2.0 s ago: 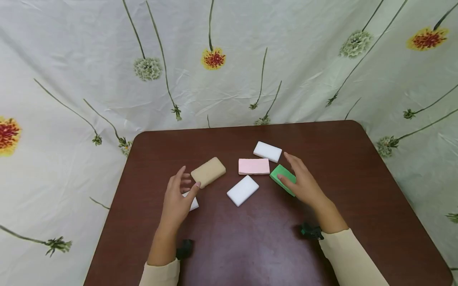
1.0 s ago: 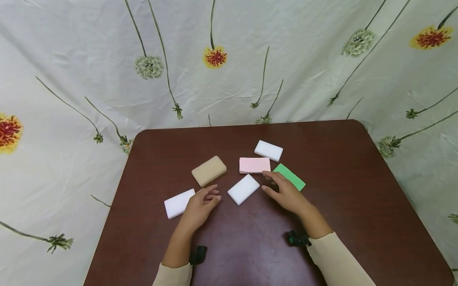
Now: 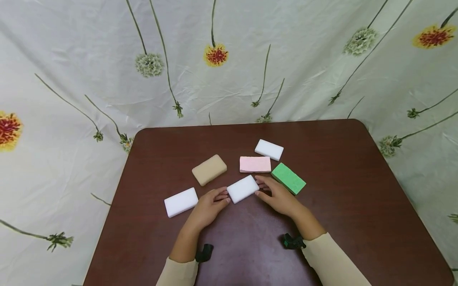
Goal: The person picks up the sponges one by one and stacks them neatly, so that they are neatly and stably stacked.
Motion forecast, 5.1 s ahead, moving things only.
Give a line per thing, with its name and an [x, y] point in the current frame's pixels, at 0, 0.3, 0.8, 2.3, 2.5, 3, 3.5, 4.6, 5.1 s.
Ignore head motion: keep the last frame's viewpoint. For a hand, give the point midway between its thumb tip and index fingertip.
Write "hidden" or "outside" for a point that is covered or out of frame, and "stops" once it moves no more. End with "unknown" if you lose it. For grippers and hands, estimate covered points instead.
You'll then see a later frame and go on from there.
right hand: [246, 184] [247, 186] [249, 191] [250, 190] [250, 189] [259, 180] [269, 175] [282, 176] [282, 179]

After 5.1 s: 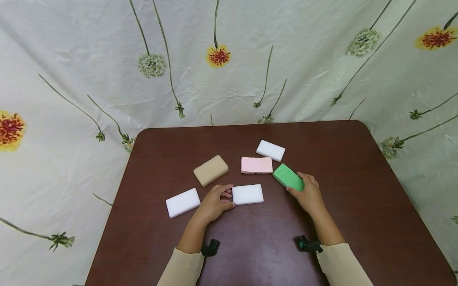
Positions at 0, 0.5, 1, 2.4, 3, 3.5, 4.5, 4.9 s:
green sponge: [289, 178] [289, 178] [289, 178] [270, 180] [259, 186] [252, 190] [249, 192] [248, 193]
right hand: [284, 179] [284, 180] [284, 180] [267, 182] [256, 187] [249, 190] [244, 191] [244, 191]

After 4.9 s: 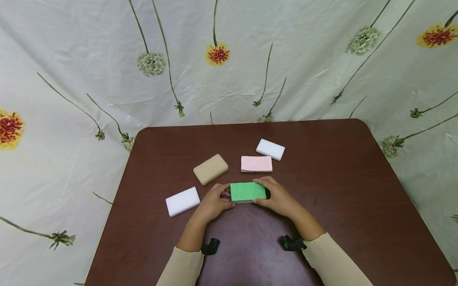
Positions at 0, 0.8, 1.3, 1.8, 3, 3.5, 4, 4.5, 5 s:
right hand: [244, 190] [249, 189] [248, 189] [248, 189] [249, 185] [255, 177] [260, 169] [262, 166] [260, 163]

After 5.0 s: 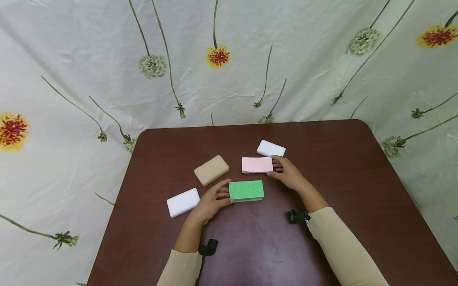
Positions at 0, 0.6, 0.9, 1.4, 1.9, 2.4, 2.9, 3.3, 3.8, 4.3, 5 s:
pink sponge: [257, 164] [255, 165] [254, 165] [255, 167] [255, 168] [255, 168] [252, 173] [250, 181] [246, 186] stops
right hand: [261, 164] [259, 166] [259, 166] [260, 168] [260, 169] [260, 170] [258, 174] [255, 180] [252, 186] stops

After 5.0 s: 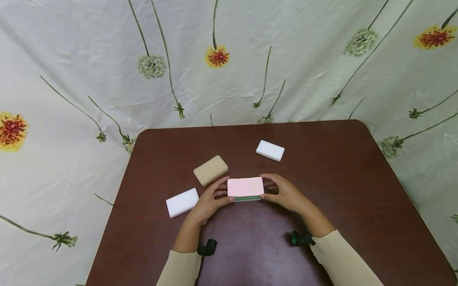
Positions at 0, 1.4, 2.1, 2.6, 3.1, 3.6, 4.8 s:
right hand: [251, 186] [259, 169] [266, 159] [270, 157] [272, 157] [273, 154] [270, 154]

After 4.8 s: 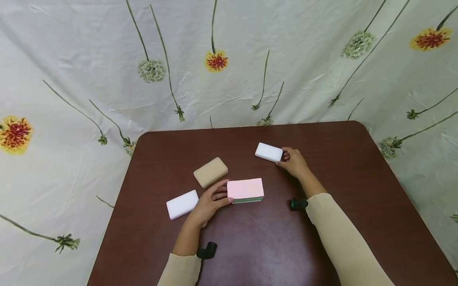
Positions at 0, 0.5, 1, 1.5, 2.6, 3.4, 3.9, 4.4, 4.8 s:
white sponge: [269, 153] [269, 153] [267, 158] [266, 163] [252, 179] [246, 185] stops
right hand: [270, 155] [270, 158] [268, 163] [268, 168] [255, 182] [250, 185] stops

